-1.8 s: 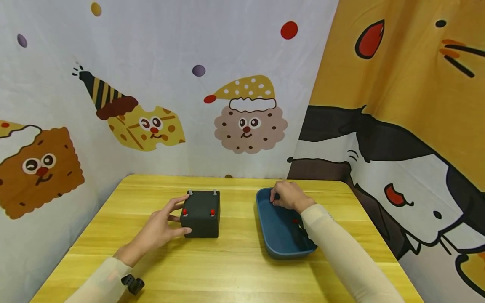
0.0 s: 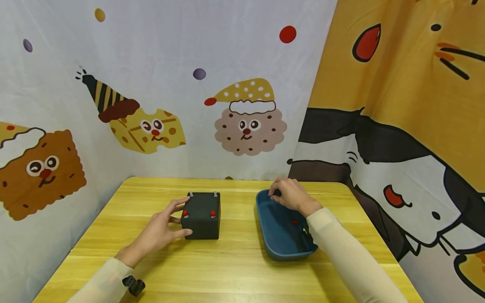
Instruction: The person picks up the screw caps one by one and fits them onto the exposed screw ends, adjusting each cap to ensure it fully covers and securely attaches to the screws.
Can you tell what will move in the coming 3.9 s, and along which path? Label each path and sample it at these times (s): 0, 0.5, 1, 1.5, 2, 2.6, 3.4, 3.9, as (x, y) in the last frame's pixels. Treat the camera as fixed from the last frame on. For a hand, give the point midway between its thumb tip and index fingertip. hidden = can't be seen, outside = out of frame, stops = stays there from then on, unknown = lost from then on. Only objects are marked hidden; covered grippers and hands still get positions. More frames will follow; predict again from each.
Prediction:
red screw cap: (271, 197) (269, 194) (264, 191) (258, 190) (253, 190) (248, 192) (243, 190) (238, 190)
right hand: (272, 198) (269, 195) (262, 193) (257, 192) (252, 192) (248, 194) (242, 193) (236, 193)

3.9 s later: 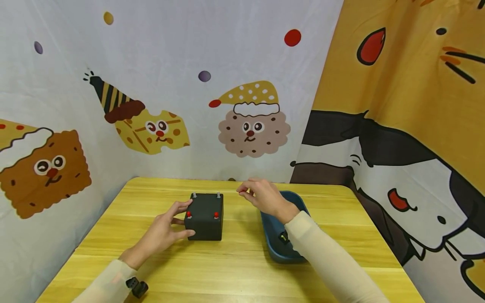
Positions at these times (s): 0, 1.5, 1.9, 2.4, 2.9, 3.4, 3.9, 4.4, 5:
red screw cap: (241, 191) (226, 187) (224, 186) (219, 185) (214, 186) (212, 187) (210, 187) (207, 188) (204, 188)
right hand: (239, 194) (225, 189) (222, 189) (218, 189) (212, 189) (210, 190) (209, 190) (206, 190) (203, 191)

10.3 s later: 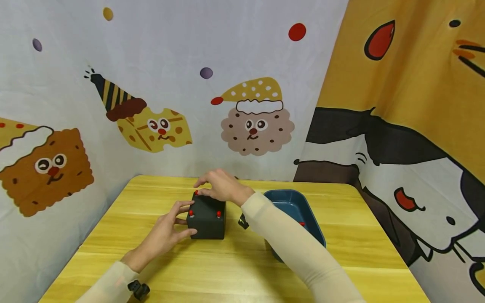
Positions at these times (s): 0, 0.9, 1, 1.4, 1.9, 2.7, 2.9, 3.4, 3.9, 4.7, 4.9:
right hand: (196, 192) (212, 193) (214, 194) (222, 197) (235, 199) (254, 202) (258, 204) (267, 206) (278, 209) (291, 219) (295, 221)

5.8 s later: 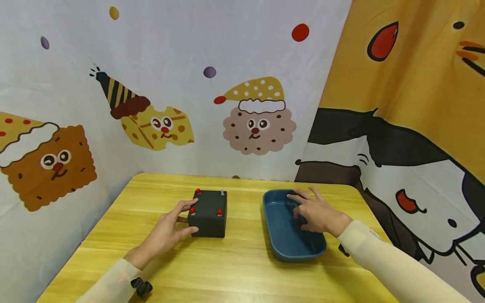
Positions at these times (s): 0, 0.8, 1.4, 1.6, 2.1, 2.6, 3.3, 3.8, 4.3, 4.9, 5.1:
red screw cap: hidden hidden (301, 224) (300, 223) (297, 220) (292, 220) (290, 220) (289, 219) (286, 218) (283, 216) (282, 215)
right hand: (300, 227) (305, 230) (303, 227) (302, 226) (299, 223) (293, 223) (291, 222) (290, 223) (287, 222) (284, 221) (283, 220)

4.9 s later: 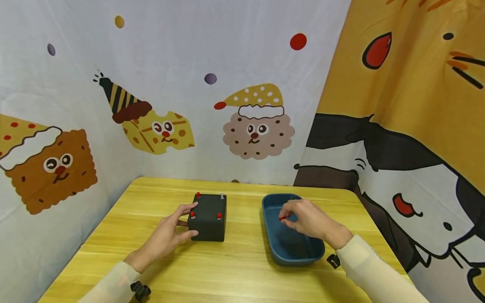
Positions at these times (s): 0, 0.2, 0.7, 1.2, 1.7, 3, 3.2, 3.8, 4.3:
red screw cap: (282, 219) (281, 218) (276, 215) (271, 213) (265, 211) (252, 200) (250, 199) (243, 195) (240, 194)
right hand: (283, 223) (282, 223) (276, 219) (271, 217) (264, 216) (251, 204) (248, 203) (241, 198) (238, 197)

